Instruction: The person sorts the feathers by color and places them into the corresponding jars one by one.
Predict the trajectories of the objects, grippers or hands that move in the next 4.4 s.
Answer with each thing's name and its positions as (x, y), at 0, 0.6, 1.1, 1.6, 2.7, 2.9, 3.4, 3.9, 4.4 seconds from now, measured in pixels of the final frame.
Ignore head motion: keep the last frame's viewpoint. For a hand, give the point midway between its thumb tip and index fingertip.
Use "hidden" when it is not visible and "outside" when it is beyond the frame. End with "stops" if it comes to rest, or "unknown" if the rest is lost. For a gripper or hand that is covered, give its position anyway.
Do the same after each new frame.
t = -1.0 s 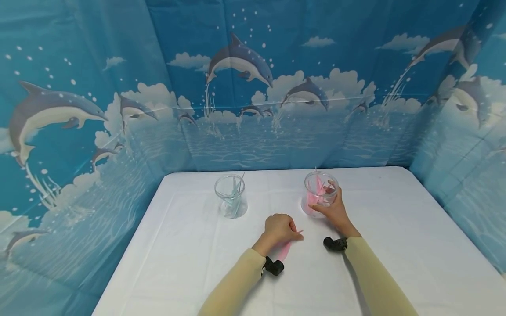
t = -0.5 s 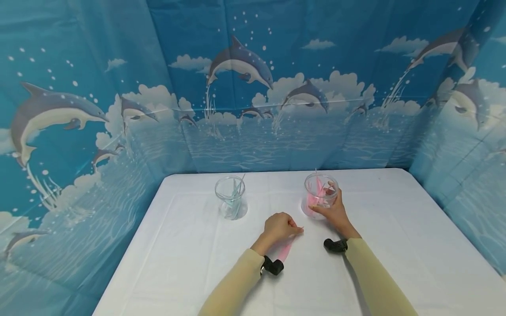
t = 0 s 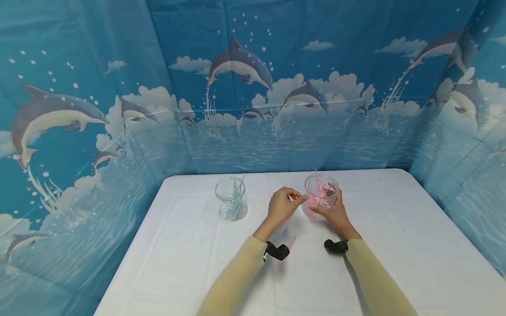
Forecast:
pink feather: (291, 213) (307, 179) (312, 195) (312, 195) hidden hidden hidden hidden hidden
pink feather: (287, 251) (287, 251) (287, 251) (287, 251) hidden hidden (290, 215) (310, 181) (317, 193)
left hand: (313, 198) (311, 156) (317, 169) (310, 208) (302, 243) (302, 242) (308, 201) (311, 163) (311, 181)

